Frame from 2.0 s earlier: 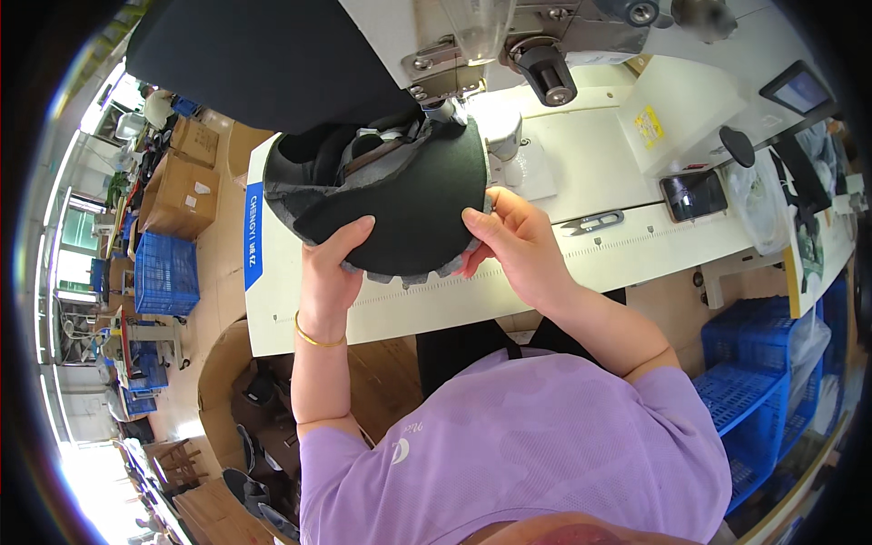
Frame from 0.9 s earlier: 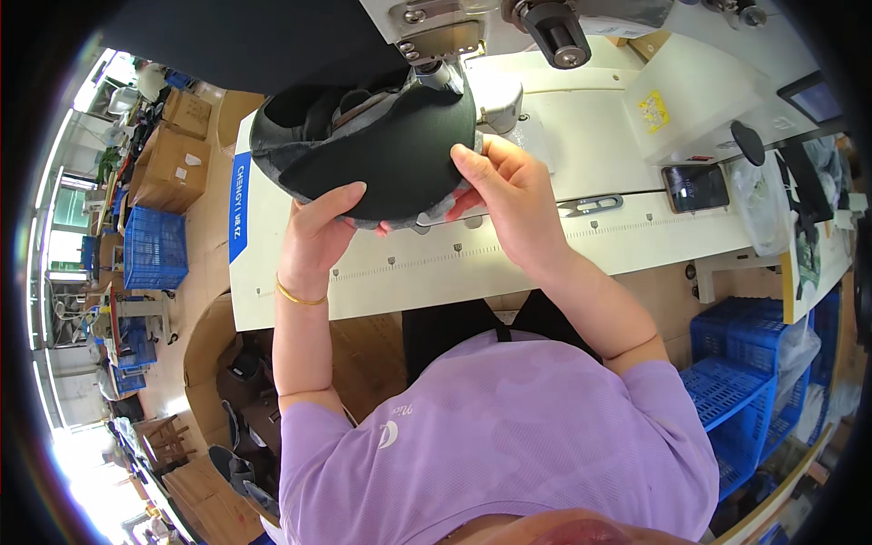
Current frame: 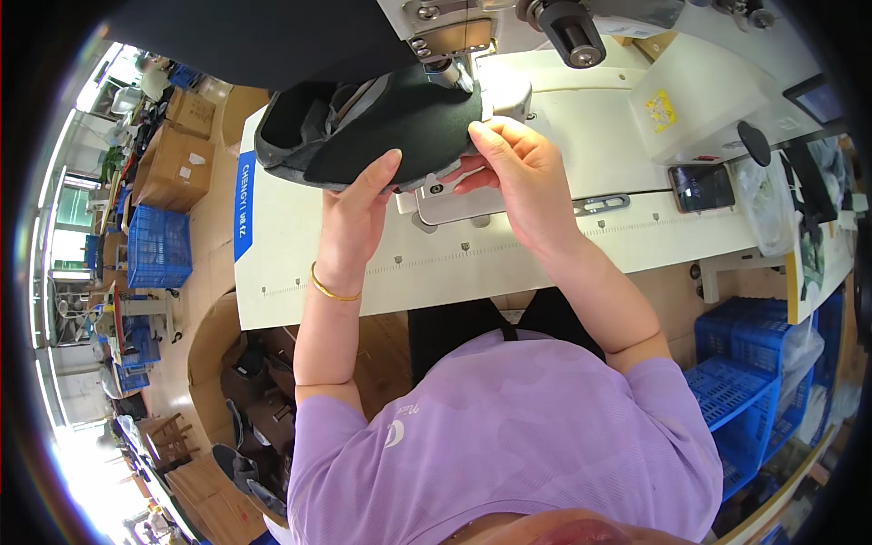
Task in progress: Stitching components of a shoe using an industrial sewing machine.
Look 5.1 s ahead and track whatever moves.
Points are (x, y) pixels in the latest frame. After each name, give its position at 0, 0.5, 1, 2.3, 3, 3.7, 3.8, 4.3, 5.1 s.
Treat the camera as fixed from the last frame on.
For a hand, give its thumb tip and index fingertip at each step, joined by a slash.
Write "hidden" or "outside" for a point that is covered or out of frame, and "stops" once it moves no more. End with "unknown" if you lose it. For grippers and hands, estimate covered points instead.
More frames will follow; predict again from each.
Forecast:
brown boot upper with black toe lining: (368, 129) (366, 133) (356, 152) (365, 171) (360, 161) (358, 149) (358, 148) (334, 122) hidden
left hand: (392, 156)/(387, 120) (416, 149)/(401, 122) (464, 137)/(460, 118) (250, 125)/(264, 112) (242, 153)/(254, 142) (245, 142)/(255, 129) (246, 142)/(255, 128) (246, 75)/(247, 64) (375, 389)/(374, 402)
right hand: (478, 128)/(456, 141) (478, 124)/(461, 141) (486, 120)/(469, 136) (465, 158)/(442, 151) (485, 149)/(461, 136) (482, 134)/(460, 124) (482, 136)/(461, 125) (520, 172)/(493, 161) (442, 256)/(433, 261)

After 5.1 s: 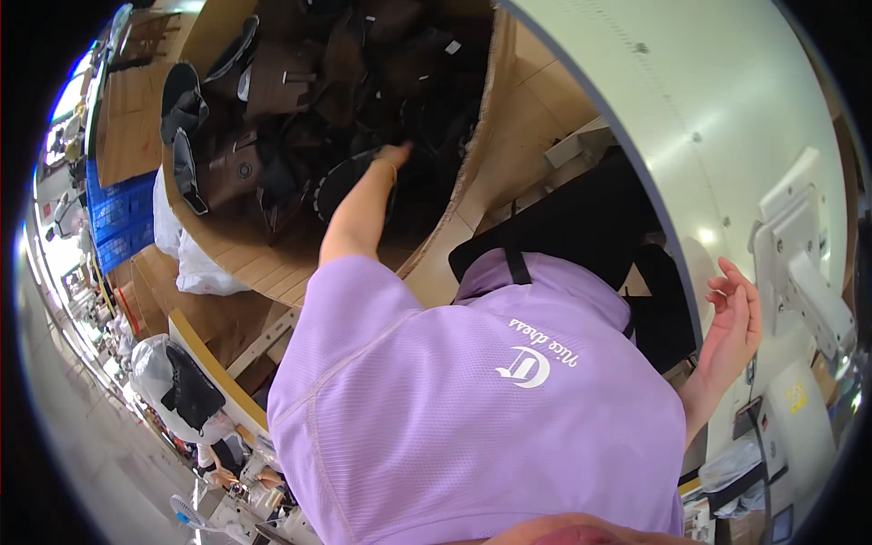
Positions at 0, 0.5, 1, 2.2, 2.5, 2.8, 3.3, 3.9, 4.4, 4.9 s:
brown boot upper with black toe lining: (354, 188) (354, 192) (293, 24) (852, 311) (854, 305) (850, 307) (850, 314) (856, 312) hidden hidden
left hand: (411, 144)/(391, 150) (369, 161)/(364, 160) (171, 48)/(159, 37) unknown
right hand: (743, 288)/(732, 270) (720, 263)/(705, 245) (664, 237)/(649, 206) (819, 371)/(815, 359) (816, 366)/(813, 352) (818, 368)/(814, 356) (820, 378)/(816, 362) (833, 365)/(829, 343) (835, 365)/(834, 347) (836, 365)/(835, 350)

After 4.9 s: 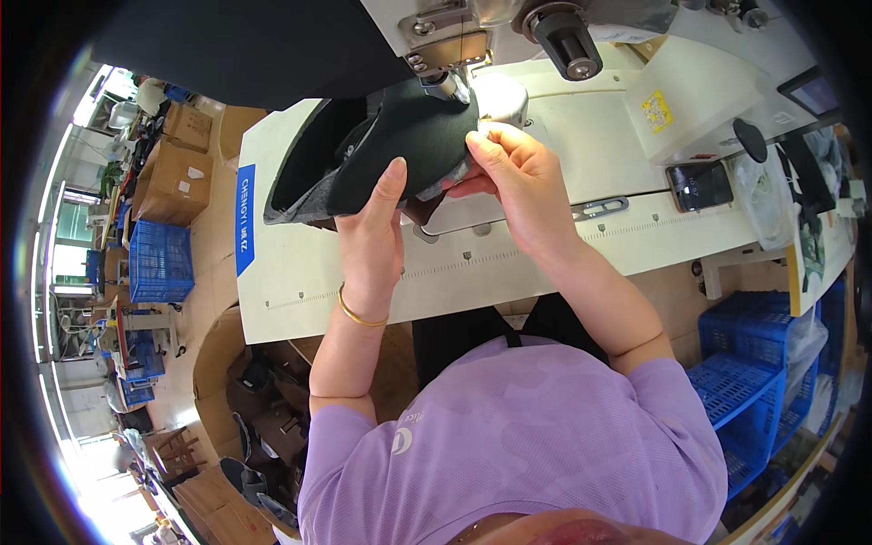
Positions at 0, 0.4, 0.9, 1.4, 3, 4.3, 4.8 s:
brown boot upper with black toe lining: (371, 147) (368, 167) (382, 180) (380, 181) (389, 175) hidden hidden
left hand: (395, 163)/(387, 139) (425, 162)/(416, 138) (229, 335)/(241, 319) (326, 113)/(334, 110) (289, 143)/(288, 137) (232, 32)/(225, 36) (340, 405)/(342, 419)
right hand: (475, 137)/(457, 150) (478, 136)/(462, 150) (466, 161)/(439, 159) (465, 163)/(432, 169) (485, 146)/(464, 137) (484, 196)/(461, 182) (445, 249)/(433, 246)

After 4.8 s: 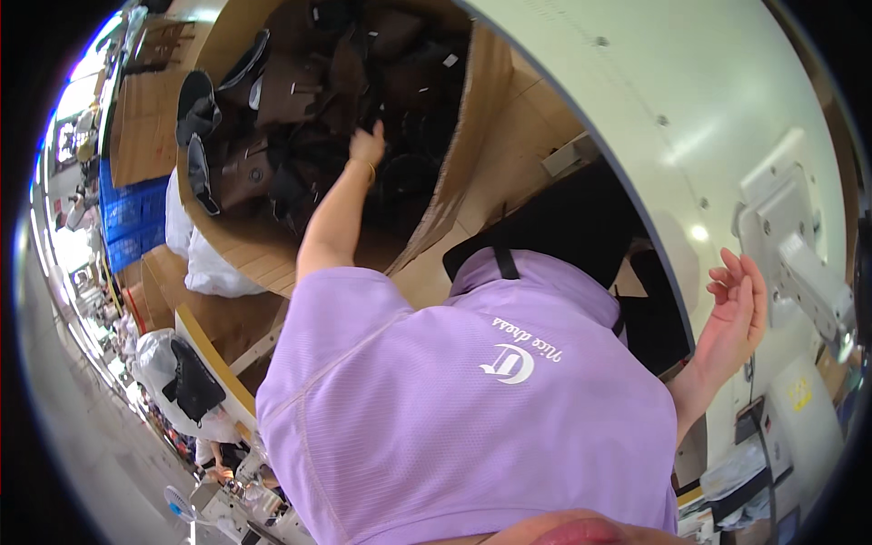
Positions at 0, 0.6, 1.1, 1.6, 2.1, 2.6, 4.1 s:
brown boot upper with black toe lining: hidden hidden (396, 119) outside (747, 111) (783, 155) (776, 174)
left hand: (380, 121)/(363, 133) (391, 139)/(391, 145) (337, 121)/(341, 118) (747, 169)/(751, 163) (663, 75)/outside (741, 104)/(740, 106) (652, 77)/(701, 124)
right hand: (750, 281)/(743, 255) (709, 280)/(701, 262) (669, 210)/(658, 190) (717, 134)/(707, 94) (809, 166)/(818, 142) (773, 184)/(810, 164) (678, 253)/(718, 215)

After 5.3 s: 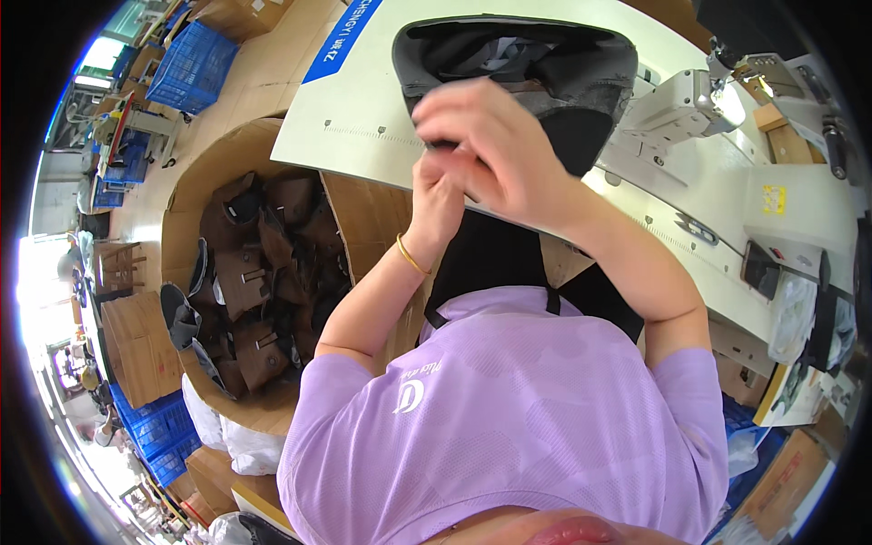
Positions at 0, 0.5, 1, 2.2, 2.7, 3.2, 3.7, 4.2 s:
brown boot upper with black toe lining: (518, 93) (516, 90) (520, 83) (637, 62) (634, 59) (640, 68) (647, 62) (648, 51)
left hand: (469, 155)/(476, 144) (431, 152)/(476, 143) (517, 125)/(521, 115) (622, 95)/(637, 60) (610, 88)/(624, 60) (605, 93)/(617, 53) (628, 86)/(641, 61) (645, 83)/(651, 49)
right hand: (436, 157)/(434, 132) (463, 233)/(459, 149) (502, 272)/(497, 206) (697, 142)/(674, 143) (691, 137)/(667, 138) (697, 144)/(670, 138) (704, 133)/(672, 126) (714, 117)/(685, 112)

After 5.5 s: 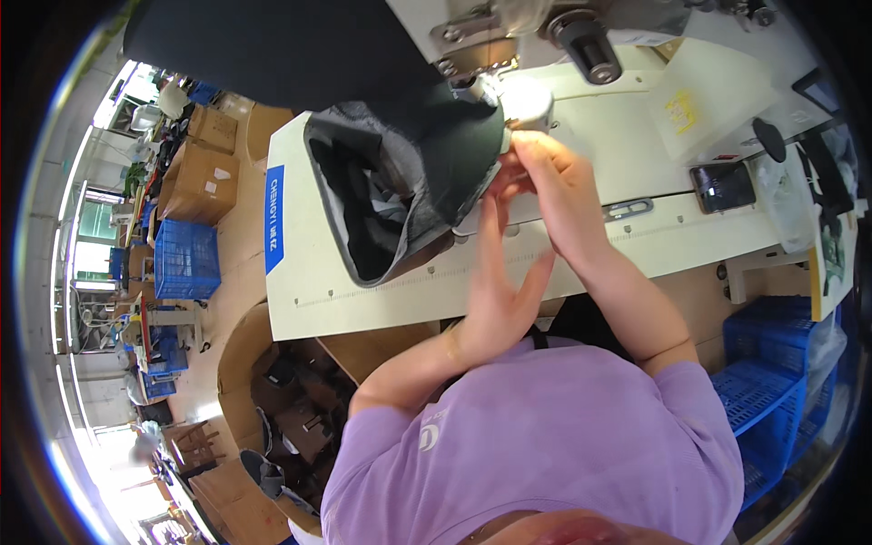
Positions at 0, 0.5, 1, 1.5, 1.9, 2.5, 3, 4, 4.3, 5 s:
left hand: (526, 246)/(508, 207) (323, 106)/(332, 107) (304, 136)/(314, 127) (295, 150)/(296, 141) (477, 169)/(485, 144) (496, 159)/(496, 148) (490, 161)/(501, 150) (502, 176)/(514, 150) (516, 206)/(531, 169) (311, 165)/(289, 142)
right hand: (520, 138)/(497, 156) (478, 176)/(456, 178) (497, 168)/(482, 182) (499, 162)/(485, 172) (499, 187)/(488, 185) (504, 190)/(504, 201) (505, 189)/(514, 205) (511, 193)/(498, 199) (523, 184)/(511, 192) (503, 176)/(497, 188)

